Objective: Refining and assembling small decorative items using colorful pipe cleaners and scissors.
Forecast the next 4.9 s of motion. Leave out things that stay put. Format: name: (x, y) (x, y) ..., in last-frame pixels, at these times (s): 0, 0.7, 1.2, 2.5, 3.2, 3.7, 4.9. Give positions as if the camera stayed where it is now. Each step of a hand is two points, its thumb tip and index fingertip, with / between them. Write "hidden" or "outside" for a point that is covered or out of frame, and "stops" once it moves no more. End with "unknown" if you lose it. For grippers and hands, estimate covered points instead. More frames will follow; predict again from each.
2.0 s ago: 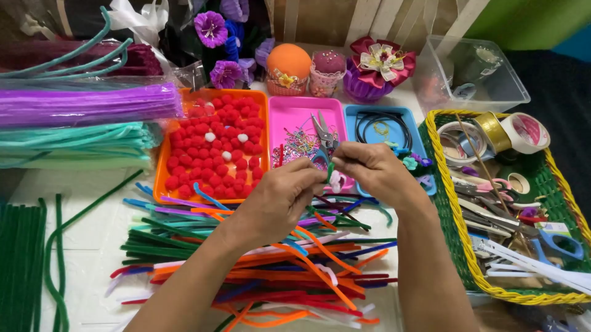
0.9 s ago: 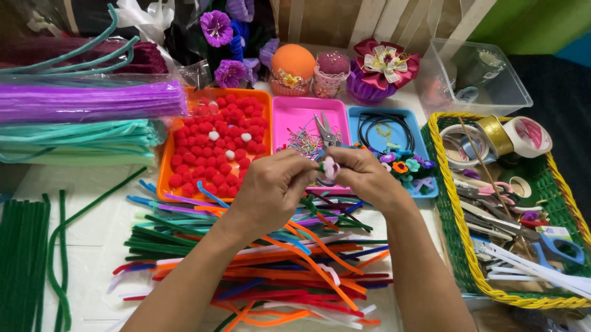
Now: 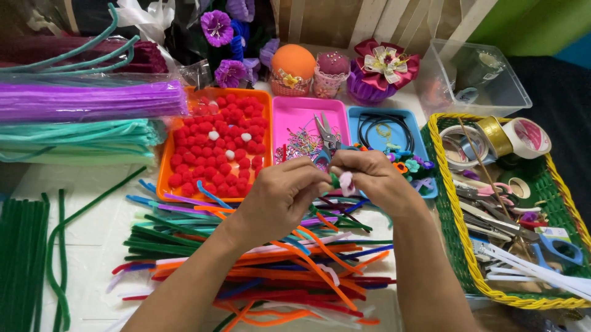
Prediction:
pale pink pipe cleaner flower with green stem: (345, 183) (307, 146) (345, 189) (325, 148) (314, 155) (302, 150) (306, 158)
left hand: (326, 182)/(329, 189) (292, 156)/(294, 156) (321, 185)/(328, 192) (305, 158)/(308, 159) (310, 163)/(315, 161) (305, 156)/(309, 158) (306, 167)/(308, 166)
right hand: (340, 168)/(335, 182) (316, 176)/(313, 186) (337, 168)/(338, 185) (327, 176)/(309, 169) (323, 170)/(307, 177) (318, 171)/(312, 186) (319, 167)/(310, 181)

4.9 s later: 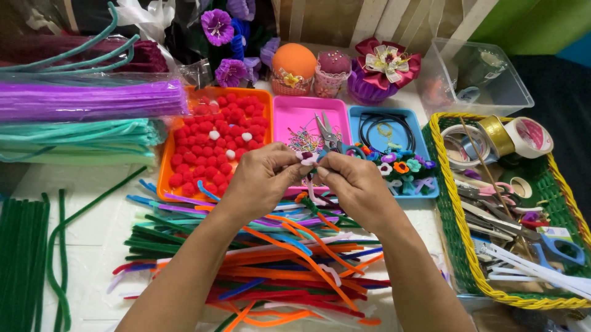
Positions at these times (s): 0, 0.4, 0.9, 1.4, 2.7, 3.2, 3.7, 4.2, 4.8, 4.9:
pale pink pipe cleaner flower with green stem: (307, 158) (304, 150) (304, 146) (302, 147) (308, 147) (301, 144) (279, 125) (267, 116) (292, 141) (292, 141)
left hand: (308, 166)/(309, 166) (311, 161)/(308, 160) (315, 153)/(315, 151) (308, 156)/(308, 154) (316, 164)/(314, 159) (309, 164)/(309, 167) (290, 146)/(292, 144) (279, 141)/(280, 134) (312, 156)/(314, 152) (315, 156)/(316, 150)
right hand: (321, 166)/(312, 180) (322, 165)/(312, 180) (323, 164)/(310, 175) (318, 169)/(310, 181) (315, 162)/(308, 177) (321, 169)/(310, 188) (297, 179)/(291, 171) (296, 176)/(292, 171) (328, 168)/(319, 159) (328, 163)/(318, 155)

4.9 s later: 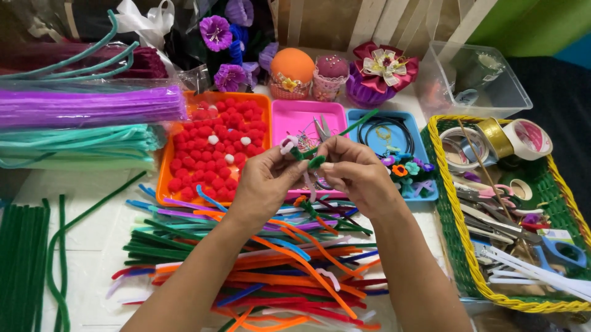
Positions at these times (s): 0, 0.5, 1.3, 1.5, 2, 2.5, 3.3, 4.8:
pale pink pipe cleaner flower with green stem: (289, 145) (296, 140) (322, 157) (323, 160) (322, 157) (303, 134) (305, 139) (364, 223)
small green pipe cleaner leaf: (317, 162) (317, 167) (319, 170) (318, 166) (315, 158) (312, 149) (304, 151) (350, 215)
left hand: (312, 160)/(313, 154) (307, 164)/(308, 159) (312, 175)/(319, 163) (315, 171)/(322, 162) (311, 167)/(316, 161) (297, 158)/(300, 159) (290, 157)/(288, 160) (325, 207)/(326, 216)
right hand: (325, 167)/(315, 158) (332, 161)/(326, 167) (335, 159)/(327, 170) (331, 157)/(325, 170) (329, 157)/(323, 164) (327, 161)/(320, 171) (313, 179)/(315, 187) (344, 180)/(343, 196)

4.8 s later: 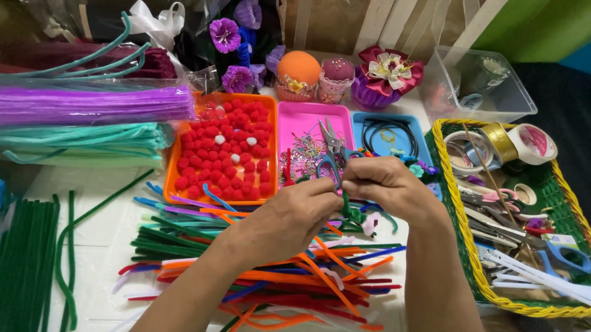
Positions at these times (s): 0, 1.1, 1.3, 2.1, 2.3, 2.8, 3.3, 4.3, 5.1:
pale pink pipe cleaner flower with green stem: (369, 223) (360, 198) (336, 150) (313, 148) (307, 151) (307, 154) (303, 153) (296, 153) (297, 152)
small green pipe cleaner leaf: (356, 216) (351, 185) (319, 157) (315, 159) (314, 158) (297, 159) (290, 160) (298, 166) (308, 160)
left hand: (331, 207)/(332, 216) (328, 191)/(332, 198) (307, 160)/(311, 163) (309, 169)/(318, 166) (311, 167)/(317, 167) (318, 172)/(314, 164) (316, 170)/(312, 160) (311, 172)/(303, 165) (308, 167)/(309, 163)
right hand: (349, 181)/(348, 196) (338, 171)/(331, 179) (328, 173)/(314, 172) (318, 173)/(318, 182) (317, 174)/(314, 182) (317, 172)/(306, 184) (314, 174)/(302, 185) (313, 178)/(303, 185) (316, 174)/(309, 185)

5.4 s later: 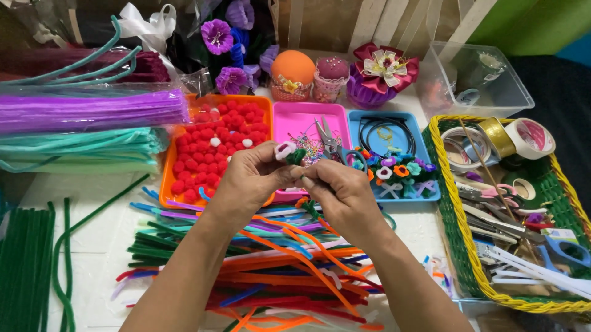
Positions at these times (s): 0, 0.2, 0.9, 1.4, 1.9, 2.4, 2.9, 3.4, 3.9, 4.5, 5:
pale pink pipe cleaner flower with green stem: (285, 150) (287, 152) (299, 150) (299, 148) (298, 143) (299, 140) (288, 148) (297, 147) (298, 144) (308, 142) (315, 147)
left hand: (305, 168)/(304, 162) (306, 171)/(303, 162) (303, 165)/(304, 158) (306, 166)/(317, 160) (311, 167)/(308, 161) (308, 165)/(312, 158) (311, 169)/(306, 162) (304, 168)/(306, 162) (301, 162)/(304, 163) (308, 168)/(301, 165) (313, 172)/(311, 164)
right hand: (305, 174)/(299, 189) (308, 174)/(302, 191) (308, 175)/(304, 189) (311, 170)/(306, 188) (308, 171)/(304, 189) (312, 172)/(304, 188) (310, 176)/(301, 187) (313, 176)/(305, 188) (315, 166)/(304, 179) (314, 173)/(308, 190) (321, 176)/(315, 192)

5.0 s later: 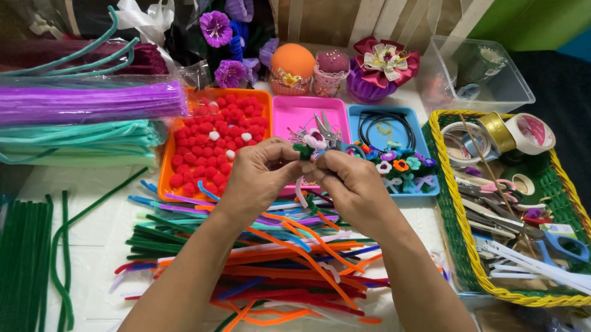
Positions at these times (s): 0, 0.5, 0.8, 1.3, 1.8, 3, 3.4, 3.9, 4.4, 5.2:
pale pink pipe cleaner flower with green stem: (315, 140) (292, 137) (301, 130) (334, 127) (312, 134) (325, 127) (326, 127) (324, 125) (303, 140) hidden
orange pipe cleaner flower with green stem: (301, 196) (301, 196) (301, 196) (296, 165) (292, 137) (299, 136) (295, 133) (300, 161) stops
red pipe cleaner flower: hidden hidden hidden (290, 183) (290, 183) (290, 183) (290, 183) (290, 183) (292, 182) (280, 168)
small green pipe cleaner leaf: (302, 149) (297, 151) (304, 145) (335, 142) (313, 146) (322, 141) (322, 141) (326, 138) hidden hidden
left hand: (313, 165)/(310, 157) (311, 170)/(303, 166) (308, 159)/(303, 151) (317, 219)/(312, 214) (286, 169)/(288, 161) (305, 163)/(306, 148) (302, 161)/(303, 147) (277, 170)/(283, 164) (290, 166)/(288, 171) (285, 171)/(287, 163)
right hand: (321, 169)/(315, 185) (312, 168)/(308, 188) (324, 157)/(317, 173) (358, 156)/(354, 167) (327, 158)/(324, 164) (328, 158)/(322, 164) (323, 157)/(317, 163) (335, 152)/(337, 157) (328, 160)/(332, 162) (322, 160)/(334, 160)

